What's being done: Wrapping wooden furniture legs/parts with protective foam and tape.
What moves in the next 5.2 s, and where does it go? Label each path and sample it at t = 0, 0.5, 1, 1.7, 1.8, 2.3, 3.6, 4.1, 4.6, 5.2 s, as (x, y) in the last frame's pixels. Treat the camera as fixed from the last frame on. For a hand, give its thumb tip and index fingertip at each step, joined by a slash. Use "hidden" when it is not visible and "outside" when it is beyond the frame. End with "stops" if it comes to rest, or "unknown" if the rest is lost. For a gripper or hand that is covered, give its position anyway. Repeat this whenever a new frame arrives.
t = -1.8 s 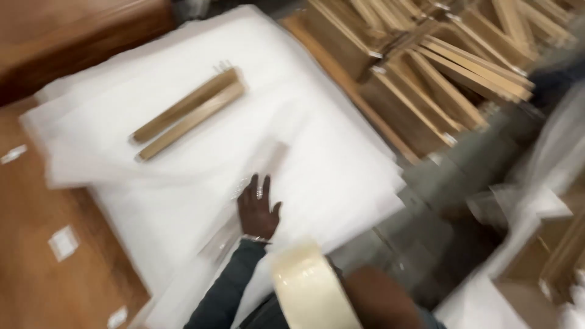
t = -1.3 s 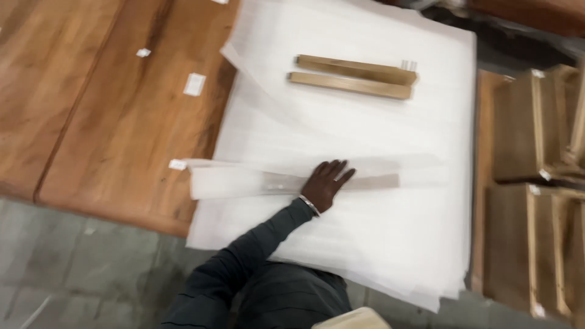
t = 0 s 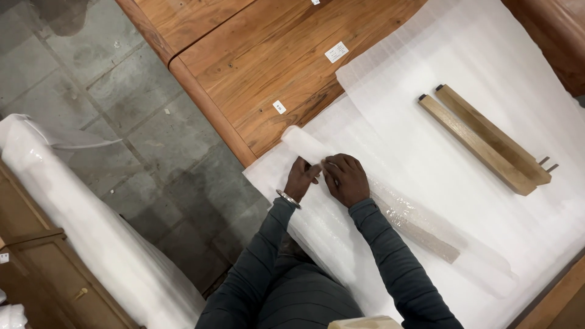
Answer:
roll of clear packing tape: (364, 324) (364, 324) (388, 287) (373, 184) (375, 188) (375, 191) (437, 227) (435, 225) (435, 224) (430, 206)
foam-wrapped wooden leg: (395, 210) (414, 221) (410, 215) (393, 197) (395, 201) (390, 198) (409, 215) (404, 211) (398, 205) (393, 203)
left hand: (319, 164)/(316, 164) (350, 194)/(359, 170) (372, 218)/(374, 184) (360, 224)/(364, 213) (357, 209)/(357, 188) (364, 201)/(358, 159) (432, 227)/(435, 203) (432, 225)/(434, 202) (432, 225)/(434, 201) (425, 209)/(426, 197)
right hand: (327, 172)/(325, 164) (430, 249)/(438, 233) (423, 311)/(414, 292) (342, 164)/(364, 177) (345, 164)/(367, 177) (368, 195)/(371, 171) (462, 243)/(467, 235) (464, 256)/(464, 250) (453, 251)/(465, 248) (455, 247)/(466, 223)

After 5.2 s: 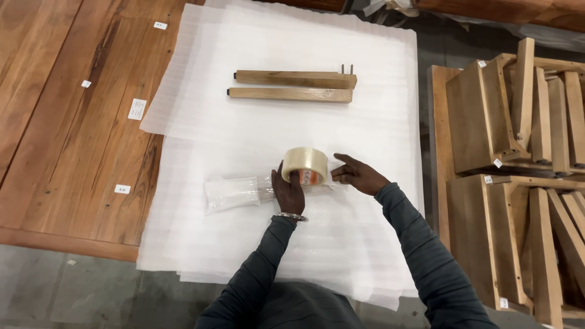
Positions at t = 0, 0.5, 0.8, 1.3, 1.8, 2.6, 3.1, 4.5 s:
roll of clear packing tape: (304, 165) (325, 172) (312, 169) (337, 168) (352, 169) (365, 167) (370, 171) (358, 326)
foam-wrapped wooden leg: (276, 188) (273, 189) (275, 180) (284, 177) (280, 183) (269, 186) (270, 183) (298, 238)
left hand: (298, 173)/(294, 163) (311, 177)/(296, 162) (329, 201)/(320, 188) (349, 200)/(335, 176) (354, 191)/(343, 174) (344, 171)/(342, 166) (352, 161)/(353, 162) (297, 247)/(303, 215)
right hand: (342, 177)/(335, 154) (336, 163)/(330, 148) (318, 170)/(311, 155) (340, 165)/(330, 164) (347, 172)/(347, 167) (351, 173)/(353, 156) (356, 169)/(357, 164) (372, 250)/(377, 233)

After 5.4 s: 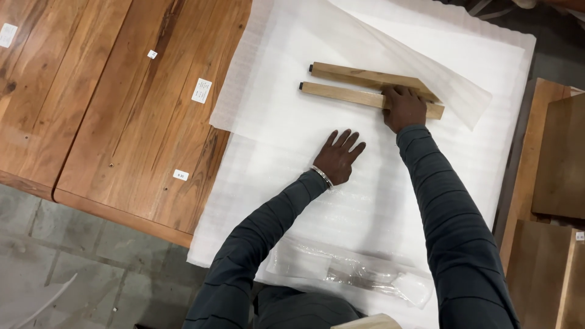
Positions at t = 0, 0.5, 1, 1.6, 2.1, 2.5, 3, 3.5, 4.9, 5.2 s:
tapered wooden leg with bolts: (372, 100) (374, 107) (368, 152) (339, 179) (339, 187) (339, 168) (369, 186) (360, 182) (346, 191) (352, 191)
tapered wooden leg with bolts: (373, 80) (373, 80) (368, 129) (372, 107) stops
white foam sheet: (356, 96) (356, 96) (347, 124) (352, 135) (352, 135) (352, 135) (352, 135) (352, 135) (351, 132) (357, 128)
left hand: (346, 162)/(362, 144) (368, 158)/(377, 144) (366, 213)/(375, 199) (327, 209)/(337, 198) (320, 204)/(325, 197) (318, 210)/(323, 202) (318, 210)/(318, 209) (318, 210)/(319, 208) (330, 188)/(331, 183) (337, 177)/(333, 175)
right hand: (386, 110)/(385, 90) (384, 122)/(383, 100) (380, 164)/(372, 138) (349, 187)/(350, 163) (348, 201)/(350, 179) (354, 186)/(360, 167) (347, 184)/(353, 164) (345, 185)/(350, 163) (351, 187)/(351, 174) (341, 198)/(344, 182)

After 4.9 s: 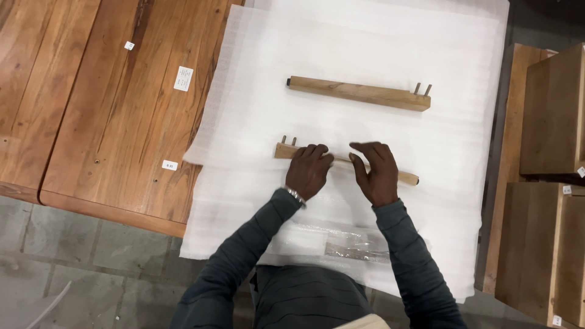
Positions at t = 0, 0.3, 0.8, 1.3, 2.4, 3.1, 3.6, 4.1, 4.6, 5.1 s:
tapered wooden leg with bolts: (346, 164) (351, 161) (348, 151) (349, 130) (324, 128) (335, 119) stops
white foam sheet: (343, 110) (348, 106) (346, 101) (347, 93) (351, 105) (355, 100) (354, 92) stops
left hand: (329, 164)/(329, 159) (334, 154)/(330, 152) (312, 163)/(321, 140) (317, 141)/(318, 123) (229, 99)/(207, 89) (222, 95)/(215, 90) (215, 96)/(214, 93) stops
right hand: (349, 161)/(348, 148) (340, 174)/(341, 157) (340, 164)/(341, 144) (346, 122)/(348, 105) (289, 136)/(295, 124) (268, 112)/(262, 91) (222, 92)/(217, 86) (222, 90)/(218, 85) stops

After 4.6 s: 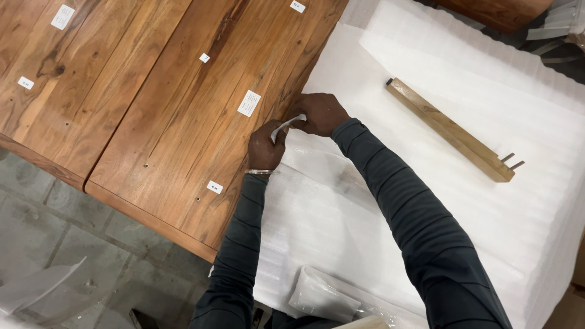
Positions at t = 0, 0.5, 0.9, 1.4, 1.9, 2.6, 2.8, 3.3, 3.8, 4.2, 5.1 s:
tapered wooden leg with bolts: (355, 183) (355, 183) (355, 183) (355, 183) (355, 183) (355, 183) (355, 183) (355, 183) (355, 183) (355, 183) (440, 221)
white foam sheet: (428, 158) (428, 159) (430, 160) (426, 157) (427, 160) (426, 161) (425, 161) (425, 156) (430, 151) (436, 149) (452, 155)
left hand: (285, 128)/(284, 127) (287, 129)/(288, 126) (295, 122)/(287, 127) (290, 117)/(283, 132) (289, 117)/(280, 132) (287, 117)/(281, 131) (286, 117)/(281, 131) (285, 116)/(283, 130) (284, 119)/(285, 125) (284, 118)/(277, 116) (406, 214)/(412, 195)
right hand: (293, 126)/(293, 117) (293, 122)/(294, 114) (292, 116)/(289, 112) (302, 134)/(295, 125) (337, 150)/(329, 150) (358, 162)/(346, 159) (362, 165)/(351, 162) (379, 174)/(371, 171) (480, 229)/(461, 214) (561, 276)/(555, 263) (439, 223)/(441, 218)

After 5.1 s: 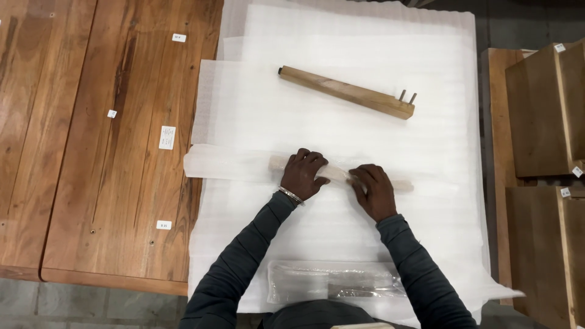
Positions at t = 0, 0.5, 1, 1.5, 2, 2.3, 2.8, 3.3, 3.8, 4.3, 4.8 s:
roll of clear packing tape: (362, 326) (377, 324) (393, 321) (342, 199) (345, 199) (342, 194) (351, 192) (341, 165) (355, 178) stops
tapered wooden leg with bolts: (340, 175) (341, 180) (345, 183) (317, 192) (319, 181) (322, 184) (327, 213) (307, 194) (308, 201) (301, 211) (302, 205)
left hand: (328, 182)/(325, 163) (326, 181)/(342, 165) (329, 178)/(348, 167) (321, 180)/(338, 172) (322, 171)/(332, 159) (327, 176)/(340, 161) (325, 188)/(333, 157) (328, 170)/(317, 167) (318, 165)/(320, 160) (333, 169)/(333, 160) (331, 166)/(330, 170)
right hand: (354, 177)/(353, 172) (385, 222)/(394, 208) outside (345, 170)/(339, 179) (344, 170)/(342, 180) (344, 170)/(338, 176) (339, 197)/(342, 196) (328, 190)/(341, 167) (327, 184)/(343, 171) (331, 177)/(336, 167) (334, 174)/(337, 170)

